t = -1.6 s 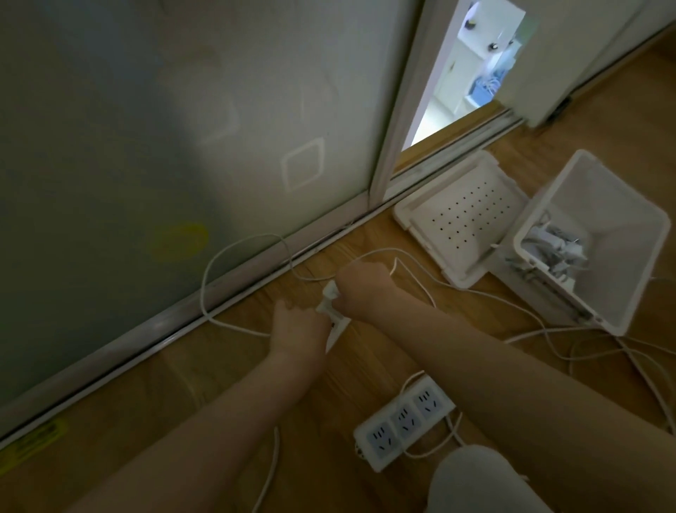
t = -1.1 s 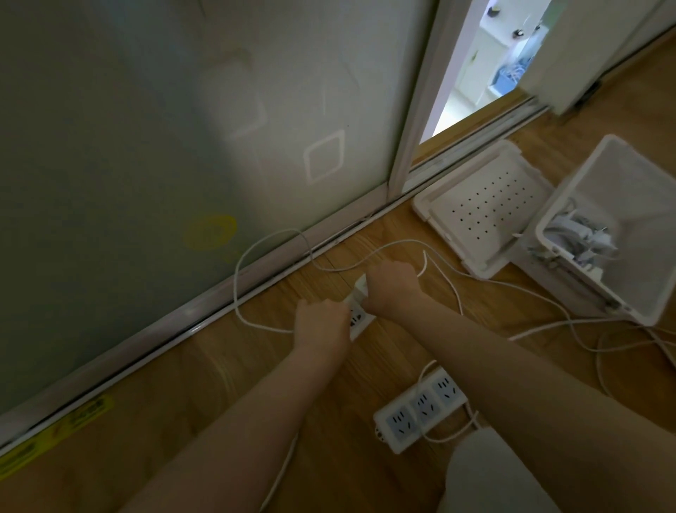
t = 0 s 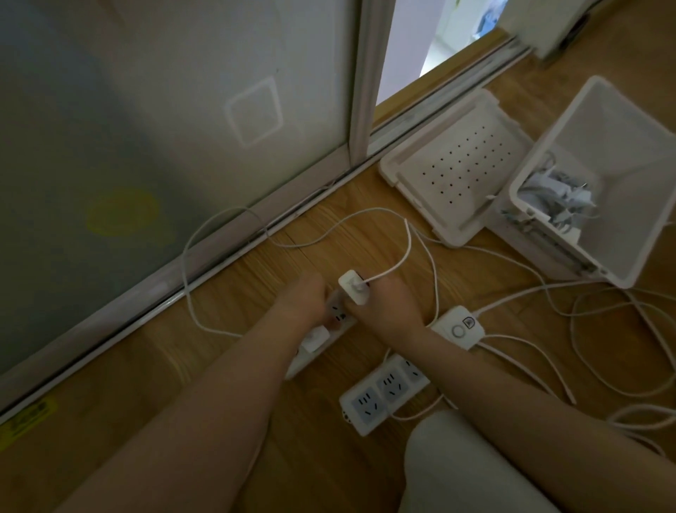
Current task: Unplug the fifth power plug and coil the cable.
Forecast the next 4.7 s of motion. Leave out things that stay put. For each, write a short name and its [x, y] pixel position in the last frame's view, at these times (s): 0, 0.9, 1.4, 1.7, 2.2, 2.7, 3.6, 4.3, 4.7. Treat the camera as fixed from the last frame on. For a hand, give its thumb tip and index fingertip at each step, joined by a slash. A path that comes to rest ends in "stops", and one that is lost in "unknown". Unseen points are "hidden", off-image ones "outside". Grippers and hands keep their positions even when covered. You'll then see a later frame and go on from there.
large white charger with white cable: [354, 287] [392, 226] [344, 200] [322, 195] [272, 144] [335, 253] [299, 183] [282, 199] [311, 164]
left hand: [338, 328]/[327, 314] [375, 259]/[365, 210] [370, 209]/[349, 170] [337, 179]/[330, 163] [259, 113]/[293, 133] [347, 221]/[348, 257] [287, 163]/[308, 187] [286, 172]/[270, 203] [299, 146]/[311, 180]
right hand: [342, 293]/[355, 297] [381, 221]/[396, 231] [408, 177]/[414, 131] [402, 136]/[407, 134] [317, 202]/[299, 217] [344, 257]/[353, 287] [304, 248]/[304, 267] [297, 182]/[302, 206] [310, 228]/[308, 243]

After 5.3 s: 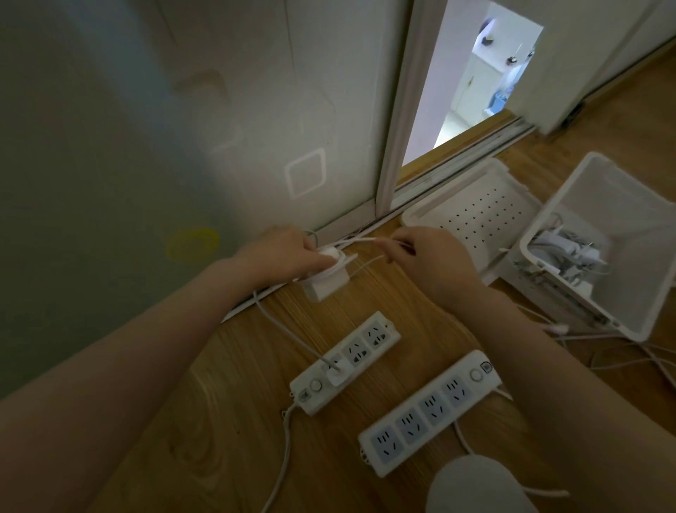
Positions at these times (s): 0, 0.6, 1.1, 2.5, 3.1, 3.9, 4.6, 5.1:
large white charger with white cable: [327, 277] [357, 215] [348, 311] [359, 245] [342, 246] [371, 250] [364, 262] [372, 270]
left hand: [339, 259]/[315, 277] [348, 203]/[358, 234] [369, 299]/[345, 310] [375, 230]/[377, 236] [358, 231]/[367, 245] [381, 235]/[392, 243] [380, 225]/[382, 238] [385, 235]/[389, 260]
right hand: [377, 236]/[386, 259] [352, 270]/[343, 278] [384, 270]/[380, 284] [358, 275]/[359, 274] [361, 276]/[348, 266] [391, 256]/[373, 245] [381, 269]/[363, 266] [390, 263]/[410, 253]

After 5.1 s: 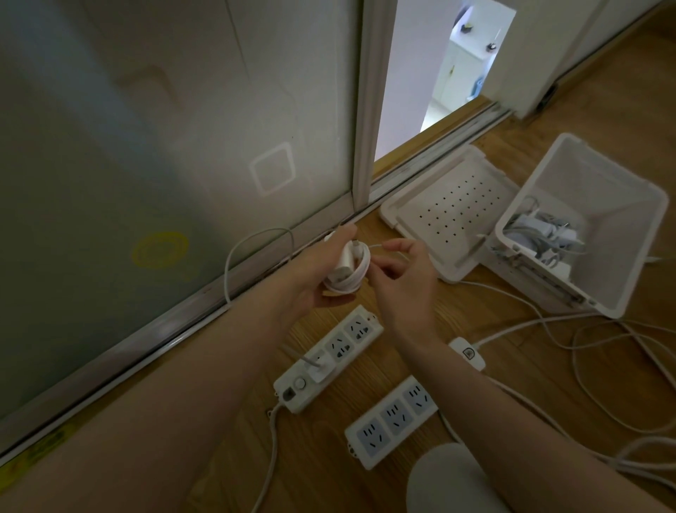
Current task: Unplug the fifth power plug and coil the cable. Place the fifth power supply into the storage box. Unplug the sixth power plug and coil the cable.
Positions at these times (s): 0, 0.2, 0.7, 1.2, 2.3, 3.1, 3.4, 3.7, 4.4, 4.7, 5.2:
large white charger with white cable: [344, 263] [348, 262] [348, 263] [401, 243] [571, 267] [581, 278] stops
slim white charger with long grey-white cable: [320, 366] [320, 366] [320, 366] [320, 366] [320, 366] [320, 366] [320, 366] [308, 359] [312, 350] [346, 289] [346, 296]
left hand: [356, 227]/[363, 253] [356, 224]/[357, 244] [369, 235]/[359, 246] [409, 210]/[383, 211] [512, 267]/[532, 245] [433, 353]/[443, 329] [324, 448]/[341, 413] [310, 392]/[300, 390] [313, 372]/[312, 341] [312, 372]/[307, 328] [361, 309]/[354, 281]
right hand: [361, 256]/[380, 244] [364, 264]/[372, 249] [371, 249]/[360, 264] [421, 217]/[417, 218] [560, 272]/[586, 264] [450, 301]/[436, 275] [349, 362]/[322, 334] [314, 361]/[299, 338] [308, 354]/[310, 344] [332, 295]/[359, 293] [333, 291]/[345, 312]

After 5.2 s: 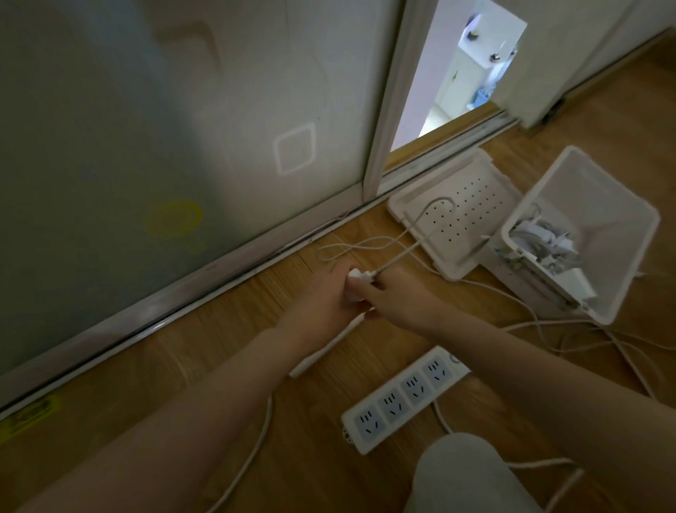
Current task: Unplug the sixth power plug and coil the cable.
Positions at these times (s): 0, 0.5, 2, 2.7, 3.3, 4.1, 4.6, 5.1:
slim white charger with long grey-white cable: [358, 282] [341, 245] [363, 234] [319, 227] [334, 196] [332, 224] [345, 202] [320, 255]
left hand: [372, 296]/[366, 268] [357, 265]/[357, 227] [368, 206]/[387, 222] [316, 206]/[312, 235] [334, 177]/[349, 192] [324, 203]/[320, 230] [347, 181]/[360, 200] [330, 234]/[308, 255]
right hand: [346, 276]/[354, 298] [399, 201]/[398, 172] [359, 255]/[367, 285] [339, 230]/[333, 249] [369, 254]/[374, 285] [351, 230]/[348, 245] [361, 253]/[360, 272] [369, 224]/[371, 243]

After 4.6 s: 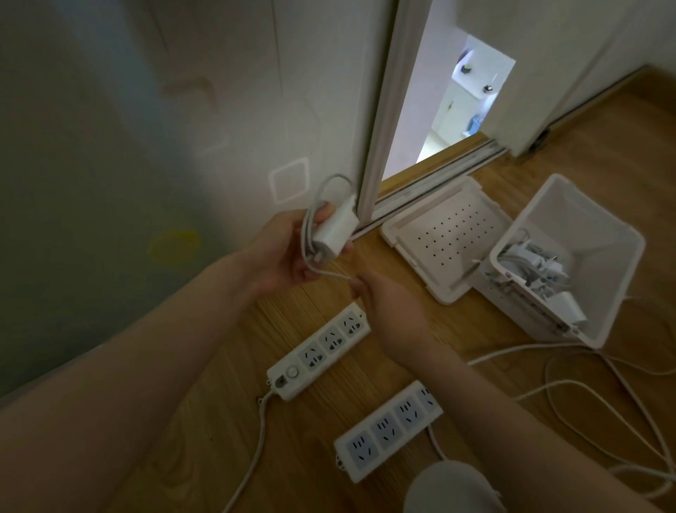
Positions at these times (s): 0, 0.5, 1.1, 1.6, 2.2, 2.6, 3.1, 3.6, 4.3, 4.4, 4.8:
slim white charger with long grey-white cable: [334, 231] [311, 281] [319, 229] [310, 313] [318, 228] [328, 274] [308, 285] [303, 240] [286, 305] [293, 289] [309, 253]
left hand: [335, 212]/[349, 229] [322, 260]/[301, 280] [314, 217]/[330, 236] [330, 298]/[301, 315] [313, 218]/[324, 237] [337, 249]/[333, 282] [319, 266]/[292, 283] [297, 228]/[308, 246] [298, 293]/[270, 295] [298, 273]/[271, 282] [299, 244]/[308, 261]
right hand: [351, 278]/[351, 296] [358, 251]/[361, 269] [331, 279]/[329, 288] [355, 275]/[369, 279] [317, 274]/[303, 270] [338, 280]/[346, 292] [335, 259]/[337, 264] [313, 300]/[302, 295] [353, 272]/[354, 291] [353, 268]/[350, 288] [311, 298]/[305, 302]

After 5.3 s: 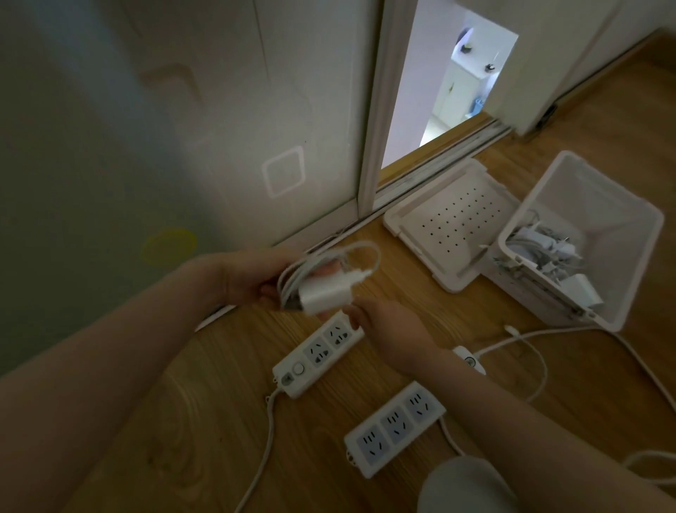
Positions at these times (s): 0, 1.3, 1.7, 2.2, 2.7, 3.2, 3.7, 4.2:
slim white charger with long grey-white cable: [324, 291] [330, 300] [318, 279] [323, 250] [333, 248] [331, 267] [325, 278] [344, 281]
left hand: [340, 264]/[326, 299] [350, 291]/[329, 307] [324, 263]/[306, 285] [317, 243]/[329, 255] [321, 247]/[350, 248] [336, 232]/[355, 267] [330, 245]/[349, 270] [355, 249]/[360, 275]
right hand: [343, 303]/[351, 325] [349, 303]/[346, 313] [364, 257]/[355, 270] [335, 296]/[317, 294] [336, 299]/[325, 302] [345, 277]/[326, 285] [351, 275]/[329, 290] [353, 285]/[341, 288]

